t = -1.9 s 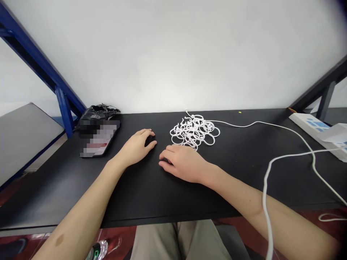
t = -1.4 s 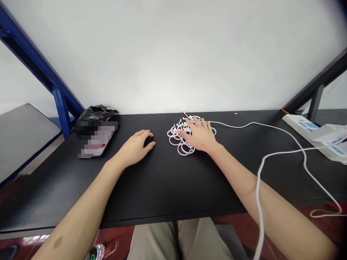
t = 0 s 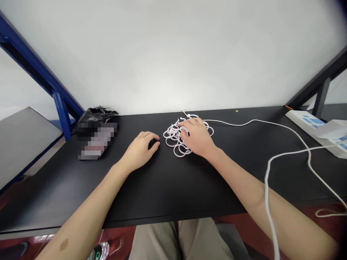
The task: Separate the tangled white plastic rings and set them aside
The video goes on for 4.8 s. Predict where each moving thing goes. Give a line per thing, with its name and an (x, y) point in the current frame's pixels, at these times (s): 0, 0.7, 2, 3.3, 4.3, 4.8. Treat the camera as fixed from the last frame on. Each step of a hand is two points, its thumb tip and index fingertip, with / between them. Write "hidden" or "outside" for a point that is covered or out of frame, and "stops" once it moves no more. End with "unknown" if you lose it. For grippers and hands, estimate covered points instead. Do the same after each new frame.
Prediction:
white plastic ring: hidden (162, 134) (162, 142) (166, 142) (163, 151) (136, 133)
left hand: (159, 142)/(160, 141) (160, 134)/(158, 132) (161, 134)/(159, 135) (164, 140)/(164, 141) (166, 152)/(163, 152) (140, 134)/(137, 136)
right hand: (183, 129)/(177, 125) (170, 138)/(167, 139) (168, 136)/(165, 133) (168, 138)/(165, 140) (176, 138)/(173, 140) (171, 145)/(171, 149)

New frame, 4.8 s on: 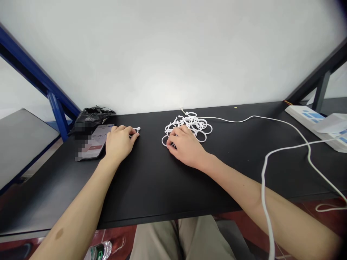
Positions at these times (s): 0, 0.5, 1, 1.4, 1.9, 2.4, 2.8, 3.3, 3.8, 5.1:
white plastic ring: hidden (161, 137) (161, 141) (162, 141) (162, 142) (161, 141) (152, 135) (134, 131) stops
left hand: (138, 133)/(135, 135) (159, 136)/(158, 138) (159, 137)/(161, 138) (162, 137)/(163, 134) (162, 138)/(162, 137) (163, 139)/(163, 137) (156, 138)/(155, 130) (141, 132)/(138, 126) (156, 139)/(158, 139) (164, 145)/(162, 145)
right hand: (169, 144)/(169, 147) (162, 143)/(161, 144) (164, 136)/(162, 134) (166, 135)/(164, 134) (166, 137)/(163, 137) (166, 136)/(163, 136) (174, 128)/(171, 126) (171, 138)/(172, 137) (168, 141)/(170, 145) (176, 126)/(174, 132)

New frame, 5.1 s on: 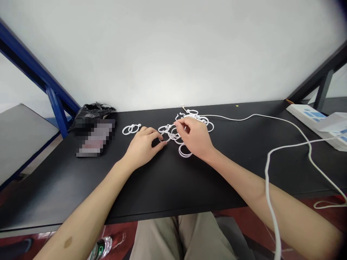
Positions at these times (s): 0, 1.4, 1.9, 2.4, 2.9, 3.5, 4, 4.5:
white plastic ring: hidden (167, 136) (168, 138) (168, 134) (130, 127) (127, 127) stops
white plastic ring: hidden hidden hidden hidden (163, 139) (167, 123) (160, 126) (160, 137)
left hand: (165, 142)/(163, 142) (163, 133)/(163, 129) (163, 134)/(164, 133) (171, 141)/(167, 128) (139, 127)/(136, 120) (156, 132)/(158, 129) (157, 127)/(156, 126) (158, 132)/(159, 131)
right hand: (177, 123)/(176, 129) (168, 132)/(165, 131) (169, 133)/(166, 133) (169, 129)/(168, 129) (165, 144)/(164, 139) (171, 128)/(170, 130) (168, 134)/(166, 137) (165, 135)/(163, 128)

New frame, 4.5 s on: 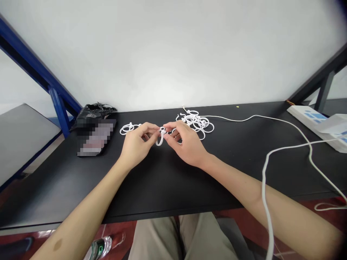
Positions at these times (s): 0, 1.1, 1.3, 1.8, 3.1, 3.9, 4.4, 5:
white plastic ring: (160, 138) (164, 140) (165, 139) (166, 141) (131, 135) stops
white plastic ring: (163, 130) (163, 130) (163, 130) (163, 130) (162, 134) (158, 135) (158, 139) (164, 137)
left hand: (158, 133)/(160, 131) (165, 135)/(165, 134) (165, 135)/(163, 134) (164, 135)/(164, 137) (159, 136)/(161, 136) (160, 133)/(161, 139) (159, 140)/(161, 144) (161, 132)/(163, 128)
right hand: (165, 136)/(164, 129) (167, 135)/(165, 134) (167, 135)/(164, 134) (167, 135)/(166, 136) (162, 151)/(161, 148) (164, 139)/(160, 134) (164, 140)/(161, 138) (165, 135)/(163, 134)

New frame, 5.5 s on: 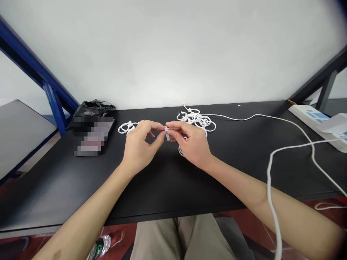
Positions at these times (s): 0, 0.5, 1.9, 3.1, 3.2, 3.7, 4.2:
white plastic ring: (168, 134) (168, 136) (129, 126) stops
white plastic ring: hidden hidden (176, 136) (170, 137) (166, 136) (169, 137) (169, 138)
left hand: (163, 131)/(163, 131) (163, 132)/(165, 134) (168, 141)/(172, 135) (165, 134)/(166, 134) (163, 131)/(164, 133) (164, 134)/(166, 135) (167, 133)/(168, 133)
right hand: (169, 130)/(165, 127) (169, 130)/(167, 132) (178, 132)/(174, 135) (169, 135)/(168, 134) (170, 136)/(166, 129) (171, 133)/(169, 131) (170, 133)/(168, 131)

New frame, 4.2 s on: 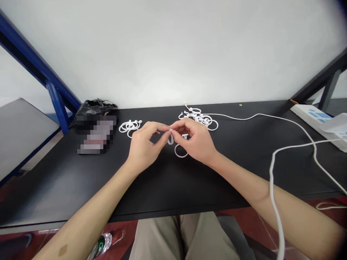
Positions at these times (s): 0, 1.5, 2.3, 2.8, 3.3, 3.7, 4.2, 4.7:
white plastic ring: (171, 137) (131, 127) stops
white plastic ring: (181, 150) (182, 150) (168, 134) (168, 128) stops
left hand: (169, 132)/(170, 132) (182, 154)/(180, 149) (131, 120)/(135, 119) (96, 120)/(104, 116) (74, 129)/(85, 131) (74, 137)/(89, 148) (78, 139)/(91, 148) (144, 136)/(144, 123)
right hand: (172, 132)/(170, 131) (184, 131)/(183, 134) (173, 130)/(171, 130) (174, 128)/(173, 129) (175, 128)/(173, 129) (174, 129)/(171, 130) (173, 129)/(172, 130) (171, 129)/(172, 131)

